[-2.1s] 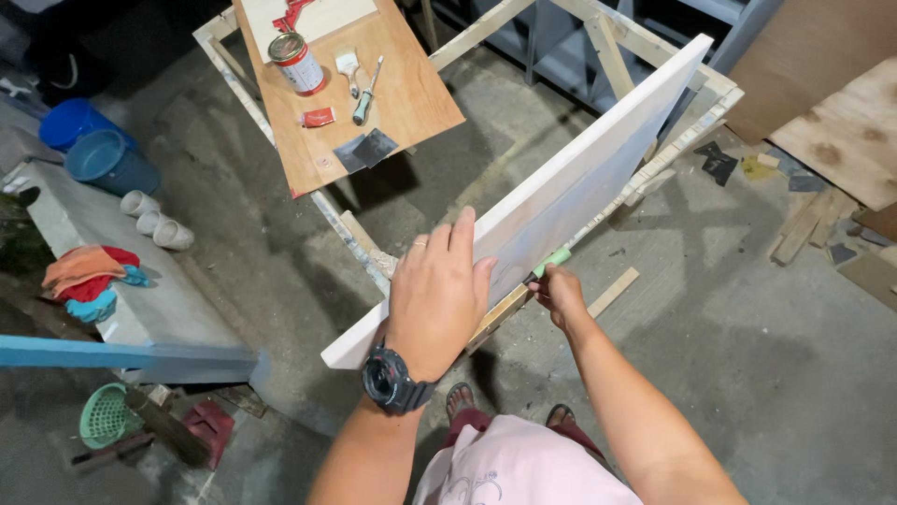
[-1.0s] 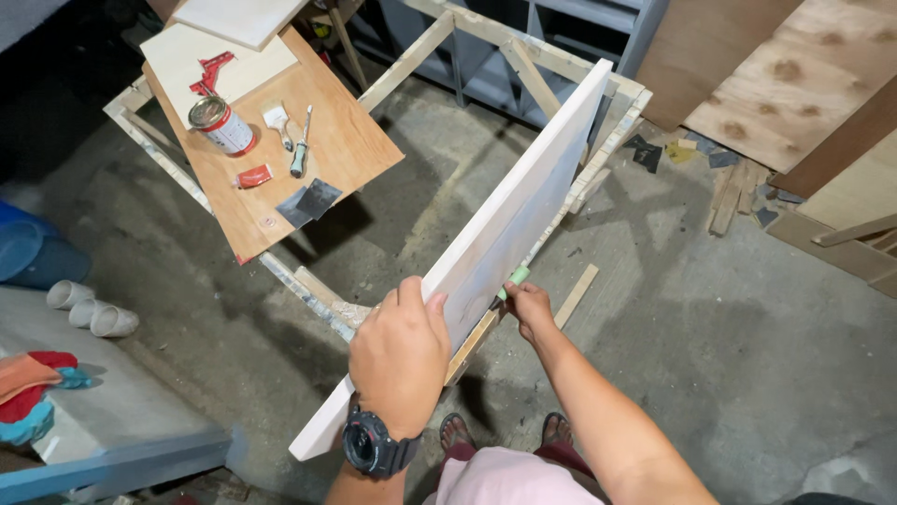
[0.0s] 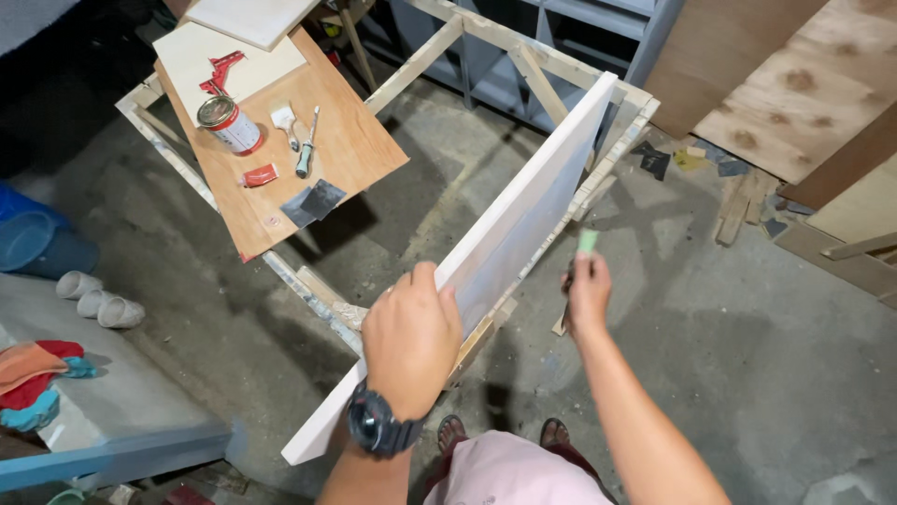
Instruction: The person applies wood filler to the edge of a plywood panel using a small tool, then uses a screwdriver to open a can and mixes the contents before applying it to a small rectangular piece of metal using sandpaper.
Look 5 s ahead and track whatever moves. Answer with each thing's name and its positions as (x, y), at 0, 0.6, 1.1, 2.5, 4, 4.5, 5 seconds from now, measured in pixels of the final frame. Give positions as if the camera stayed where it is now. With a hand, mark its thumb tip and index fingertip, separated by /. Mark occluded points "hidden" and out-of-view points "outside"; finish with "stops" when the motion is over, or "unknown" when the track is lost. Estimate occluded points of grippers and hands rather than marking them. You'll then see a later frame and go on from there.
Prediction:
large white-primed plywood panel: (493, 252) (468, 286) (410, 257) (464, 271) (462, 285) (458, 287) (459, 264)
green-handled chisel: (582, 260) (529, 316) (512, 297) (556, 207) (500, 232) (488, 243) (576, 269)
left hand: (446, 296)/(434, 291) (432, 270)/(403, 275) (283, 327)/(278, 335) (444, 334)/(446, 324) (410, 391)/(389, 395) (425, 394)/(402, 401) (406, 390)/(387, 396)
right hand: (582, 253)/(578, 265) (506, 294)/(508, 299) (495, 271)/(498, 289) (557, 209)/(516, 193) (498, 242)/(465, 229) (489, 249)/(460, 239) (533, 253)/(533, 227)

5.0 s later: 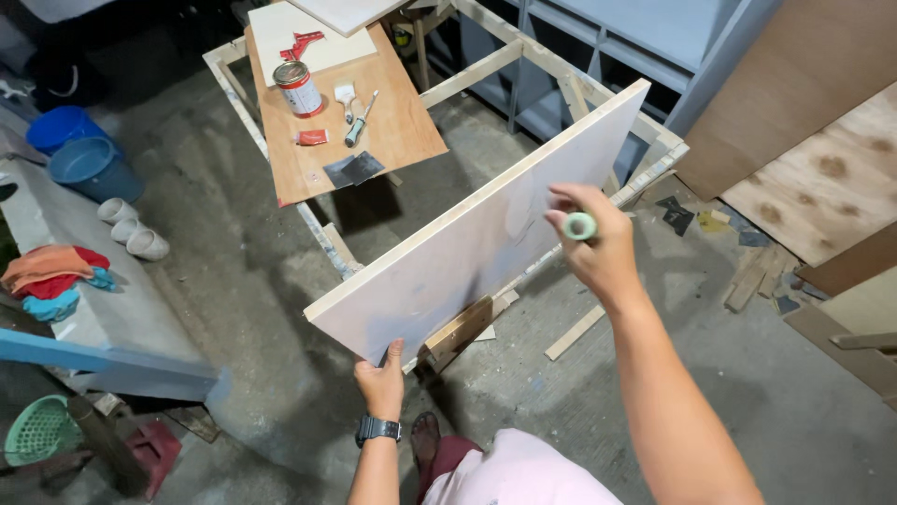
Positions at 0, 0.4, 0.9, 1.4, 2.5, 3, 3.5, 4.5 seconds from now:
large white-primed plywood panel: (474, 245) (478, 257) (474, 254) (476, 253) (475, 259) (475, 263) (482, 237) (495, 232)
green-handled chisel: (577, 227) (576, 284) (557, 281) (538, 273) (513, 281) (519, 279) stops
left hand: (399, 348)/(380, 351) (410, 343)/(360, 356) (408, 349)/(369, 354) (405, 358)/(377, 361) (407, 350)/(380, 362) (405, 354)/(394, 351) (374, 316)/(346, 309) (447, 266)/(429, 229)
right hand: (543, 211)/(548, 186) (582, 261)/(581, 253) (561, 264)/(564, 264) (545, 256)/(568, 253) (516, 273)/(530, 262) (538, 262)/(550, 248) (468, 255)/(455, 217) (559, 166)/(587, 128)

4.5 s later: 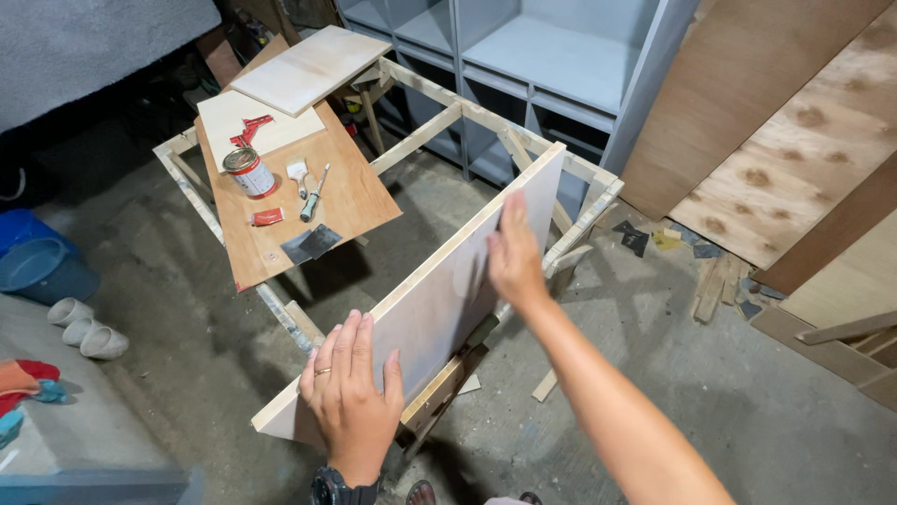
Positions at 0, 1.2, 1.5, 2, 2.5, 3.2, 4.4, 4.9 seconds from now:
large white-primed plywood panel: (437, 306) (352, 336) (352, 328) (347, 329) (345, 332) (361, 324) (376, 291) (425, 273)
left hand: (391, 350)/(367, 317) (261, 449)/(258, 423) (248, 427)/(259, 421) (230, 421)/(253, 428) (235, 431)/(257, 422) (237, 412)/(258, 425) (251, 388)/(303, 393) (309, 377)/(334, 390)
right hand: (491, 232)/(511, 194) (257, 479)/(230, 456) (280, 423)/(264, 414) (268, 439)/(258, 421) (291, 432)/(271, 420) (280, 434)/(264, 421) (427, 287)/(440, 260) (537, 154)/(564, 150)

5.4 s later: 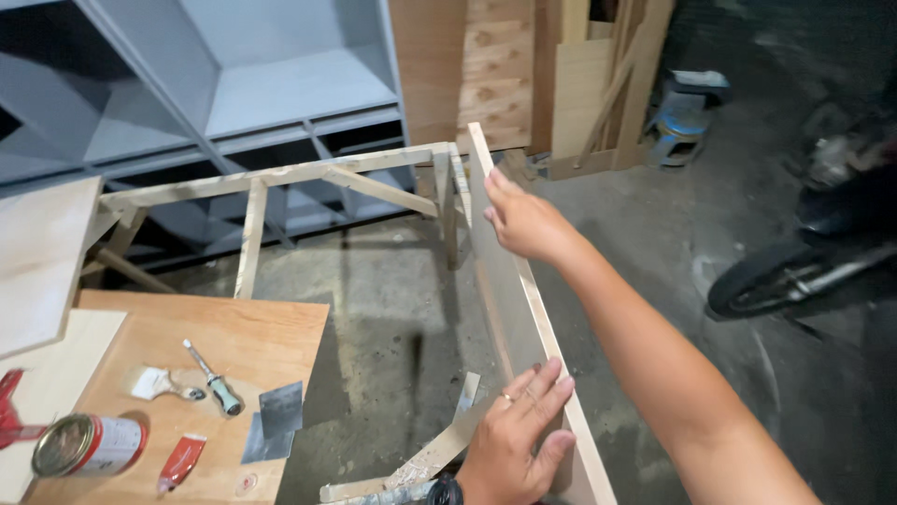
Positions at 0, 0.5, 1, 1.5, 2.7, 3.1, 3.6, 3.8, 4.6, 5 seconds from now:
large white-primed plywood panel: (521, 311) (519, 323) (511, 312) (508, 305) (505, 297) (506, 299) (508, 292) (510, 294) (514, 306) (527, 313)
left hand: (567, 432)/(571, 383) (546, 482)/(551, 473) (554, 442)/(561, 415) (587, 470)/(546, 388) (576, 461)/(550, 392) (579, 460)/(546, 393) (566, 438)/(544, 373) (583, 481)/(548, 398) outside outside
right hand: (489, 211)/(487, 177) (563, 280)/(549, 273) (528, 271)/(516, 255) (490, 211)/(503, 183) (530, 280)/(520, 250) (570, 398)/(547, 359) (549, 343)/(539, 301) (565, 394)/(553, 339) (571, 500)/(595, 455) (580, 504)/(584, 475)

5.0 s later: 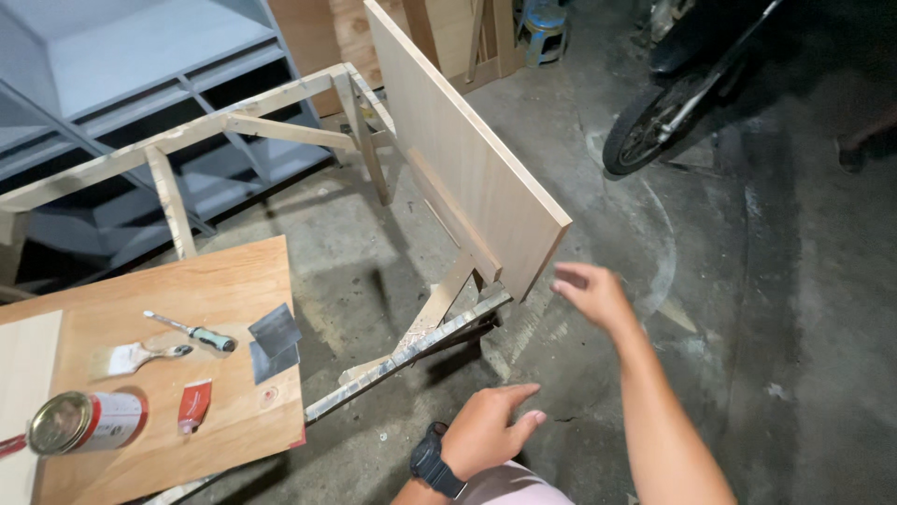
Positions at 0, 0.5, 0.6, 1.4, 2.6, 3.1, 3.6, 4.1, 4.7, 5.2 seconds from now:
red and white tin can: (90, 422) (90, 422) (90, 422) (90, 422) (86, 421) (116, 430) (114, 431) (109, 431) (113, 432) (119, 431)
round metal can lid: (59, 422) (59, 422) (59, 422) (59, 422) (68, 421) (97, 432) (96, 433) (92, 433) (96, 433) (104, 432)
left hand: (542, 416)/(539, 389) (512, 467)/(505, 469) (501, 471)/(494, 476) (281, 494)/(284, 482) (89, 442)/(55, 395) (98, 473)/(95, 404) (102, 466)/(102, 405) (93, 464)/(90, 408) (89, 459)/(83, 408) (99, 455)/(88, 405)
right hand: (556, 284)/(553, 266) (505, 377)/(506, 388) (492, 378)/(495, 397) (291, 430)/(288, 438) (163, 452)/(163, 464) (114, 466)/(135, 424) (90, 462)/(114, 417) (96, 458)/(113, 418) (124, 429)/(134, 418) (131, 423)/(140, 425)

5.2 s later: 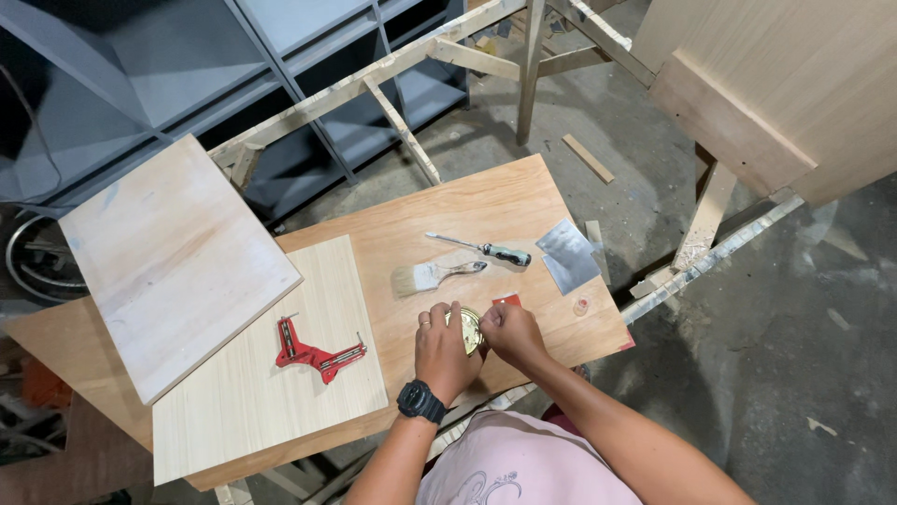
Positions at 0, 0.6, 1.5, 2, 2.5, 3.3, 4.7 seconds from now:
round metal can lid: (468, 331) (470, 332) (469, 330) (383, 338) (406, 341) (409, 334) (428, 308)
green and black screwdriver: (485, 250) (485, 250) (485, 250) (485, 250) (485, 250) (485, 250) (507, 225)
left hand: (482, 348)/(455, 306) (480, 348)/(456, 306) (479, 349)/(460, 306) (357, 329)/(377, 320) (384, 320)/(394, 326) (393, 340)/(400, 324) (572, 332)/(569, 319)
right hand: (482, 324)/(484, 327) (487, 318)/(485, 318) (468, 368)/(468, 306) (475, 360)/(487, 311) (504, 330)/(498, 322) (544, 298)/(538, 298) (520, 241)/(511, 236)

